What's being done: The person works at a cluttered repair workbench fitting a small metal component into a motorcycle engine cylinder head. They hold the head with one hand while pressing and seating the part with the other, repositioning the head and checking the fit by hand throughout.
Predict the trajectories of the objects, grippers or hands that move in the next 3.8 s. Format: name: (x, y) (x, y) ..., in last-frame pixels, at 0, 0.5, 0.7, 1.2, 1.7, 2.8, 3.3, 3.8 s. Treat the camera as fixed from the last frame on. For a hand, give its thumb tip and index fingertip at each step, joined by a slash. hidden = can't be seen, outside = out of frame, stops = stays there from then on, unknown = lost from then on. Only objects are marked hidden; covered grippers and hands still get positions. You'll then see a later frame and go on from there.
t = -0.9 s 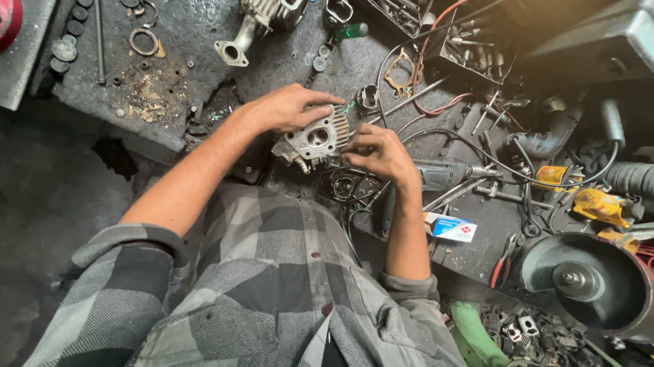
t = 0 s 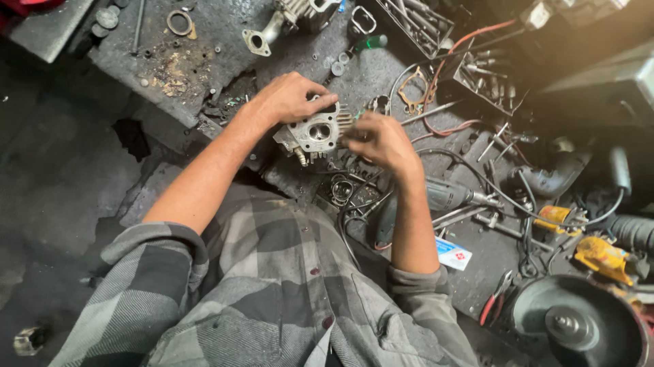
small dark metal part: (346, 136) (352, 125) (349, 139) (349, 151) (338, 154) hidden hidden hidden
left hand: (334, 101)/(326, 99) (342, 95)/(330, 98) (345, 96)/(334, 96) (334, 98)/(325, 100) (303, 150)/(314, 104) (283, 164)/(309, 106) (292, 174)/(304, 109) (290, 175)/(303, 111)
right hand: (346, 147)/(345, 135) (354, 131)/(357, 121) (354, 144)/(354, 134) (349, 161)/(349, 150) (333, 162)/(345, 156) (317, 147)/(324, 142) (310, 151)/(316, 143) (305, 157)/(312, 148)

